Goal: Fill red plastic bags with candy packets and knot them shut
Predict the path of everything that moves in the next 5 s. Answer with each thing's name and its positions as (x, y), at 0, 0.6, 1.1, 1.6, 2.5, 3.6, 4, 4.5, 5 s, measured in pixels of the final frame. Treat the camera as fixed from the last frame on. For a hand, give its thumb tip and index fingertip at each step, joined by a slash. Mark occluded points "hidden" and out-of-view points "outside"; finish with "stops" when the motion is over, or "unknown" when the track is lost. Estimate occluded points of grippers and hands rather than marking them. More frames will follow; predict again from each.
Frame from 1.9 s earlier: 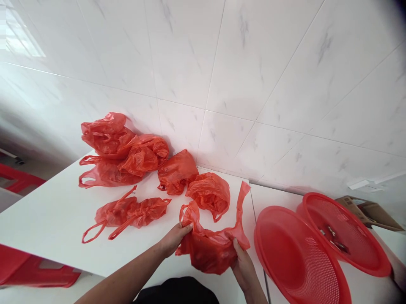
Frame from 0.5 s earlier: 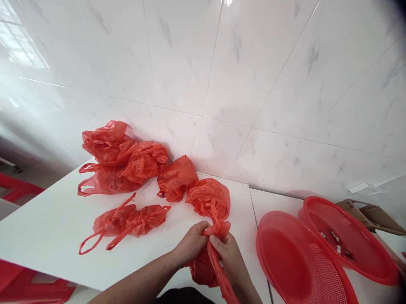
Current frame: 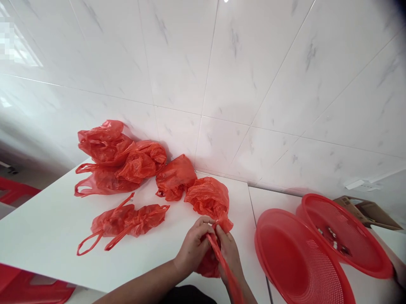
red plastic bag: (209, 260) (208, 250) (208, 253) (212, 243) (213, 253) (213, 259) (207, 254) (207, 255) (207, 258)
left hand: (215, 236)/(216, 239) (211, 224)/(211, 226) (215, 232)/(216, 233) (207, 226)/(208, 226) (214, 246)/(216, 245) (216, 241)/(220, 217) (208, 230)/(216, 231) (207, 235)/(206, 240) (208, 241)/(207, 244)
right hand: (218, 224)/(214, 236) (214, 236)/(215, 226) (214, 238)/(210, 226) (236, 223)/(236, 224) (219, 238)/(217, 234) (212, 233)/(214, 236) (221, 228)/(216, 231) (210, 240)/(211, 233) (212, 236)/(209, 236)

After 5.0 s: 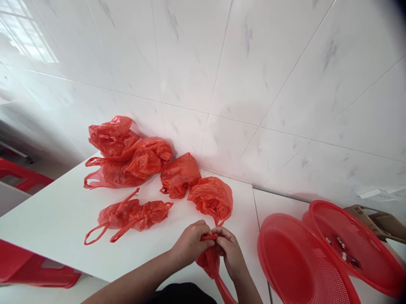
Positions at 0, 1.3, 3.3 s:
red plastic bag: (210, 258) hidden (139, 203)
right hand: (216, 237)/(213, 236) (212, 251)/(213, 257) (206, 227)/(206, 214)

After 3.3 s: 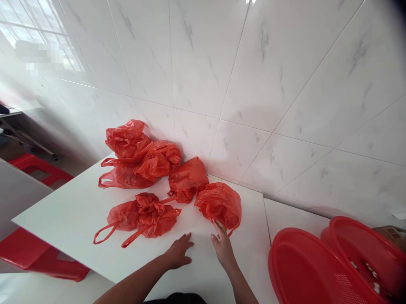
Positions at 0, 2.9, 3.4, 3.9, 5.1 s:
red plastic bag: hidden (220, 257) (222, 276) (222, 257) (235, 278)
left hand: (193, 264)/(196, 242) (227, 294)/(229, 299) (209, 249)/(207, 243) (193, 250)/(194, 246) (226, 251)/(220, 253)

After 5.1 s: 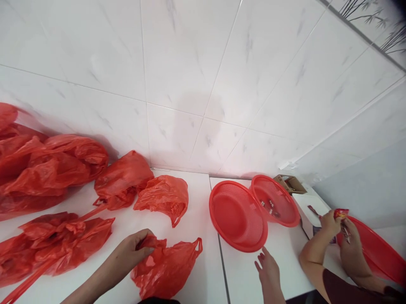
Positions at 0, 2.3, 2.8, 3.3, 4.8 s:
red plastic bag: (165, 269) hidden hidden (154, 243) (165, 247)
red plastic colander basket: (275, 200) (207, 246) (243, 229) (250, 249) (248, 241)
right hand: (261, 246)/(263, 250) (250, 274)/(250, 277) (262, 264)/(265, 265) (235, 278)/(233, 283) (178, 244)/(183, 242)

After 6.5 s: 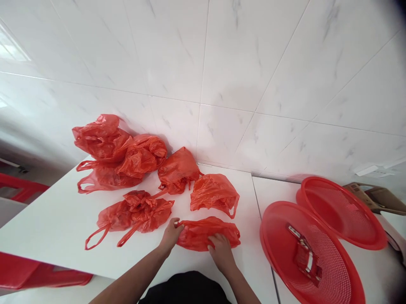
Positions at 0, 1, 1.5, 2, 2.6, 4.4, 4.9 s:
handful of red candy packets: (308, 261) (308, 261) (308, 261) (308, 261) (308, 261) hidden (299, 257)
left hand: (186, 222)/(186, 218) (193, 245)/(199, 245) (180, 224)/(175, 211) (174, 231)/(173, 221) (175, 239)/(167, 224) (175, 223)/(172, 221) (193, 230)/(182, 224)
right hand: (211, 245)/(206, 240) (216, 230)/(218, 218) (257, 247)/(258, 235) (321, 247)/(317, 255) (319, 241)/(323, 259) unknown

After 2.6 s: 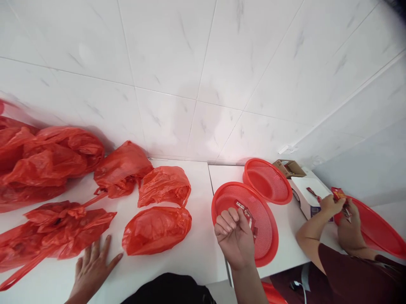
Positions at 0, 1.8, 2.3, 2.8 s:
red plastic bag: (157, 231) (157, 231) (163, 230) (165, 229)
handful of red candy packets: (254, 230) hidden (242, 226) (183, 224)
left hand: (117, 251)/(107, 236) (113, 233)/(113, 231) (138, 233)/(126, 231) (149, 228)/(142, 224)

